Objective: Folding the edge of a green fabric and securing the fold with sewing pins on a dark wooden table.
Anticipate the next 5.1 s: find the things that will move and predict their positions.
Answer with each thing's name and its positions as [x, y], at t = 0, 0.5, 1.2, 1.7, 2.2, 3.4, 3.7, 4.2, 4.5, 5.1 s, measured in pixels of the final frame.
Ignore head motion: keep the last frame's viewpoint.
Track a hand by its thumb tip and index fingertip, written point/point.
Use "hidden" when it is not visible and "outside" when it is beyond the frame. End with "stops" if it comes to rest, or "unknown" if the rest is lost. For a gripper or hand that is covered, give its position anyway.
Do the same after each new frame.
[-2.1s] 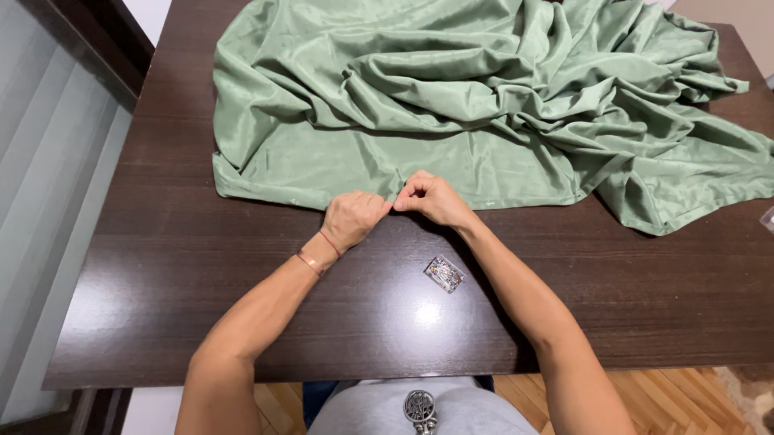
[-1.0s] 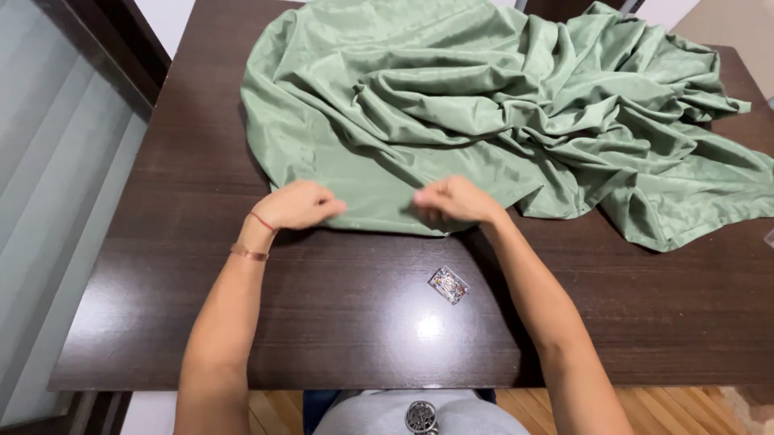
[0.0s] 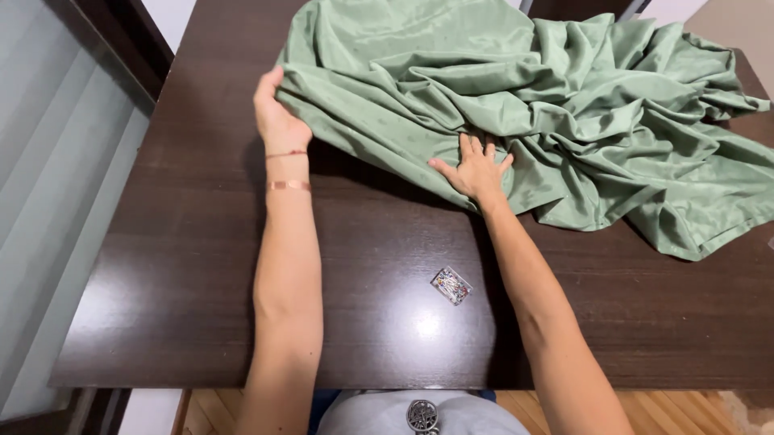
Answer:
green fabric: [508, 117] [498, 116] [474, 129] [468, 131] stops
left hand: [282, 68]/[286, 65] [197, 35]/[148, 20] [408, 244]/[398, 221] [387, 222]/[381, 218] [391, 232]/[388, 219] [378, 222]/[380, 221] [374, 224]/[380, 224] [376, 228]/[380, 228] [378, 228]/[376, 233] [381, 231]/[376, 236]
right hand: [429, 159]/[463, 135] [444, 156]/[484, 137] [438, 222]/[436, 217] [445, 243]/[443, 231] [435, 232]/[432, 215] [443, 220]/[442, 216] [444, 224]/[442, 218] [442, 237]/[447, 228] [439, 281]/[440, 273] [437, 284]/[445, 276]

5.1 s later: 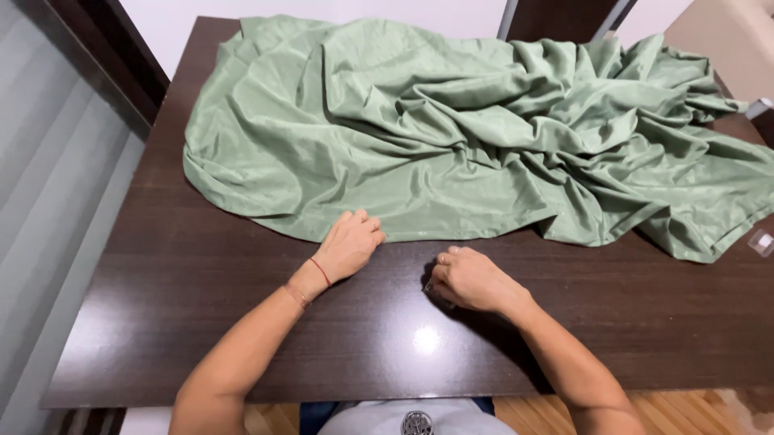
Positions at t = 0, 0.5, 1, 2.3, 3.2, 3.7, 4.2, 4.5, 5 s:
right hand: [436, 290]/[443, 283] [437, 294]/[440, 288] [441, 292]/[440, 284] [401, 224]/[405, 224] [400, 228]/[404, 229] [401, 228]/[403, 228] [402, 225]/[403, 226] [400, 229]/[403, 228] [401, 235]/[404, 232]

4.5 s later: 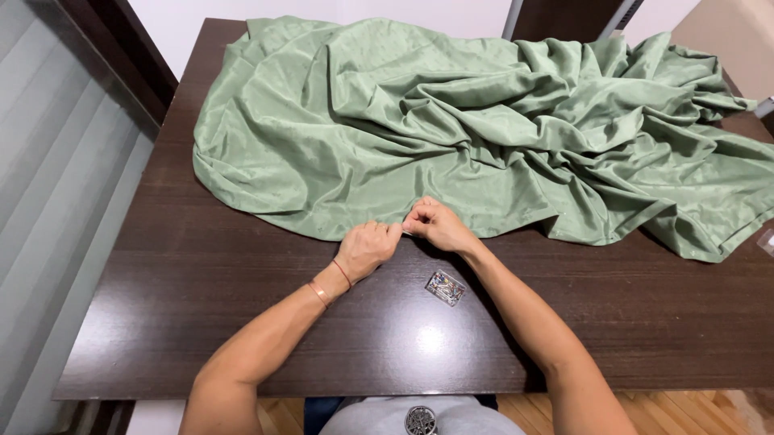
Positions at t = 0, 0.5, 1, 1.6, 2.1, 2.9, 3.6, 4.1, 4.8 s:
green fabric: [464, 140] [464, 140] [464, 139] [465, 139] [464, 134] [466, 136] [464, 135] [475, 135] [485, 138]
left hand: [392, 232]/[387, 238] [393, 231]/[390, 239] [395, 229]/[398, 229] [385, 223]/[392, 216] [372, 211]/[373, 188] [380, 216]/[386, 193] [275, 195]/[276, 169] [362, 199]/[352, 191] [344, 216]/[334, 221]
right hand: [405, 227]/[407, 226] [405, 234]/[408, 231] [404, 227]/[404, 227] [407, 220]/[405, 208] [442, 199]/[440, 186] [501, 204]/[504, 193] [404, 225]/[402, 209] [459, 241]/[455, 228] [459, 245]/[454, 234]

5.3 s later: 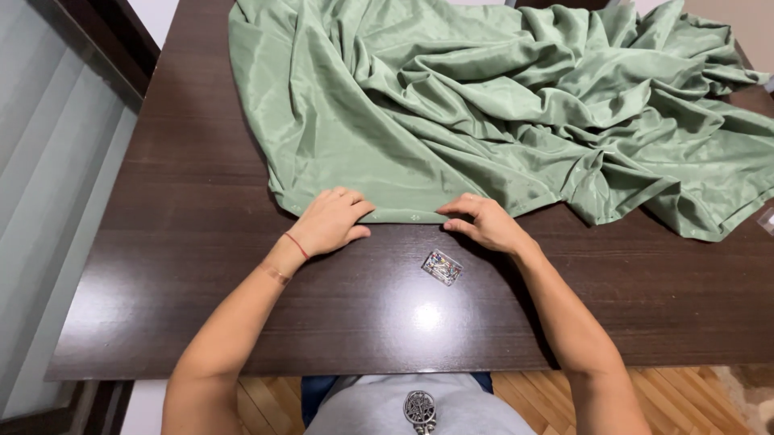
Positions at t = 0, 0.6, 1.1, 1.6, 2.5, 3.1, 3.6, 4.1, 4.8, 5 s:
sewing pin: hidden hidden hidden hidden hidden [441, 234] [431, 218] [402, 213] stops
left hand: [370, 232]/[371, 208] [377, 221]/[368, 226] [374, 218]/[359, 226] [374, 222]/[376, 227] [370, 215]/[376, 218] [377, 223]/[376, 219] [379, 219]/[375, 220] [382, 216]/[377, 219] [390, 215]/[382, 214] [393, 215]/[388, 214]
right hand: [444, 226]/[438, 212] [440, 227]/[439, 224] [446, 222]/[447, 217] [431, 244]/[431, 241] [441, 264]/[445, 257] [443, 225]/[439, 228] [435, 221]/[429, 214] [407, 214]/[403, 211] [401, 212]/[399, 211] [401, 211]/[400, 210]

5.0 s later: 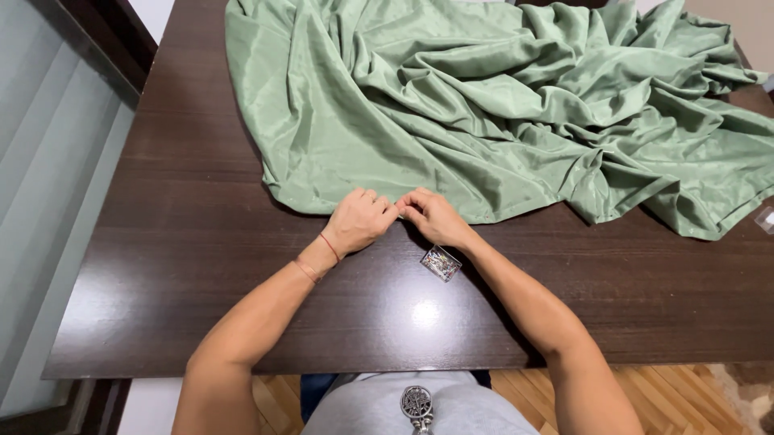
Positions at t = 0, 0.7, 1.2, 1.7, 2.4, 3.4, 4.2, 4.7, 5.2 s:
green fabric: [476, 109] [476, 109] [486, 109] [495, 106] [469, 113] [444, 108] [434, 116] [432, 118] [429, 120]
left hand: [392, 212]/[386, 211] [390, 205]/[380, 209] [313, 149]/[311, 145] [326, 111]/[326, 97] [293, 163]/[227, 161] [321, 138]/[310, 128] [370, 212]/[366, 208] [378, 231]/[372, 219] [382, 225]/[380, 215]
right hand: [400, 209]/[399, 208] [403, 213]/[399, 204] [463, 212]/[461, 188] [454, 238]/[458, 234] [463, 227]/[479, 224] [457, 153]/[484, 127] [429, 223]/[425, 211] stops

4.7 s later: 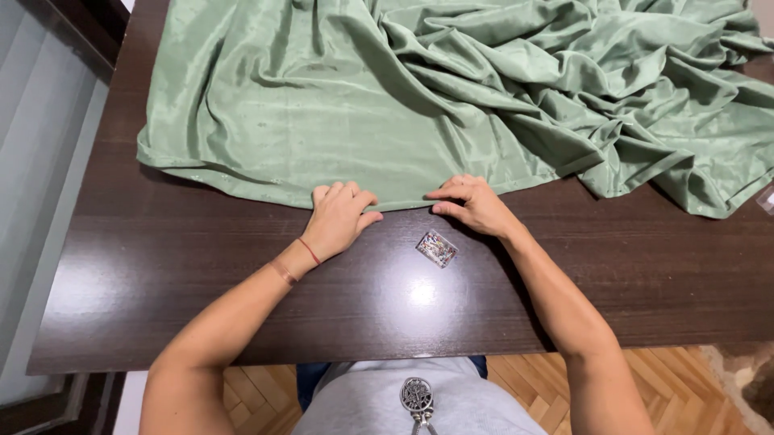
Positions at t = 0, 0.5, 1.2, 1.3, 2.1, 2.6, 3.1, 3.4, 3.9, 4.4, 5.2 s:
sewing pin: hidden hidden hidden hidden hidden hidden hidden [433, 194] [389, 200] stops
right hand: [431, 209]/[426, 197] [430, 208]/[425, 198] [440, 203]/[438, 196] [442, 201]/[441, 194] [436, 246]/[436, 241] [432, 249]/[439, 243] [432, 233]/[435, 230] [438, 198]/[430, 175] [398, 201]/[392, 199] [399, 205]/[392, 203] [392, 204]/[393, 200]

